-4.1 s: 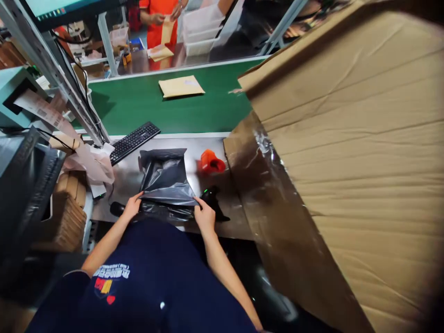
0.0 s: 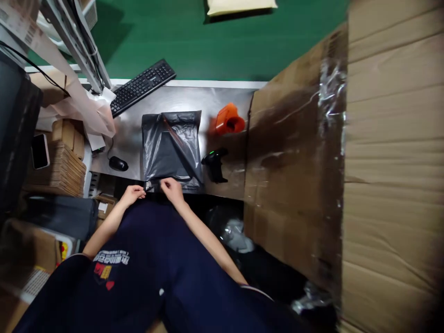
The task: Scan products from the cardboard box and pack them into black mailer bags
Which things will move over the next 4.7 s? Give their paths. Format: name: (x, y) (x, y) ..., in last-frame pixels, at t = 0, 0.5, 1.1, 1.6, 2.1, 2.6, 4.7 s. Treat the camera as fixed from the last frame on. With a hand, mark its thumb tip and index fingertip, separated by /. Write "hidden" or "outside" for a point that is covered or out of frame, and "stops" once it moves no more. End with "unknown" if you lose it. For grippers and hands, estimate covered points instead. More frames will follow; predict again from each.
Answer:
black mailer bag: (172, 153) (170, 154) (172, 153) (170, 155) (171, 156) (169, 151) (168, 136)
left hand: (146, 192)/(144, 192) (135, 190)/(133, 189) (137, 172)/(148, 166) (132, 176)/(147, 170) (139, 154)/(137, 158) (141, 140)/(143, 145) (144, 124)/(138, 119)

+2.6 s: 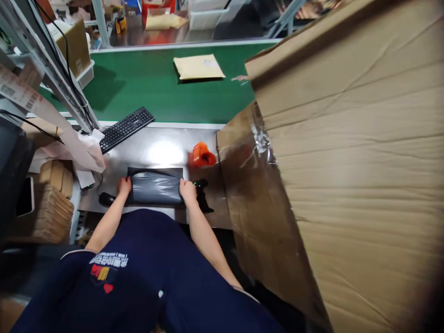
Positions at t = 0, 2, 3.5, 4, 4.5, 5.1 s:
black mailer bag: (155, 187) (154, 173) stops
white shipping label: hidden hidden hidden hidden (14, 67) (168, 190)
left hand: (129, 176)/(131, 180) (131, 162)/(125, 156) outside outside (11, 72)/(19, 73) (167, 185)/(160, 188)
right hand: (182, 180)/(180, 186) (153, 177)/(159, 165) unknown

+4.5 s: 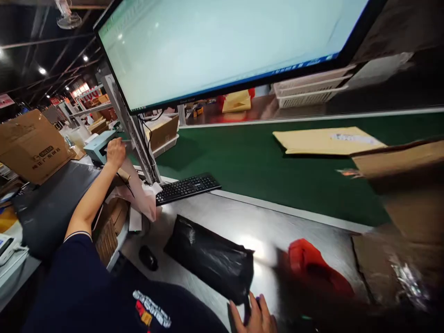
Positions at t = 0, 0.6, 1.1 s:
white shipping label: (125, 144) (218, 283) (210, 265)
left hand: (123, 147)/(125, 146) (213, 270)/(205, 272) (196, 245)/(190, 246)
right hand: (233, 303)/(248, 286) (236, 288)/(237, 292) (223, 264)/(228, 279)

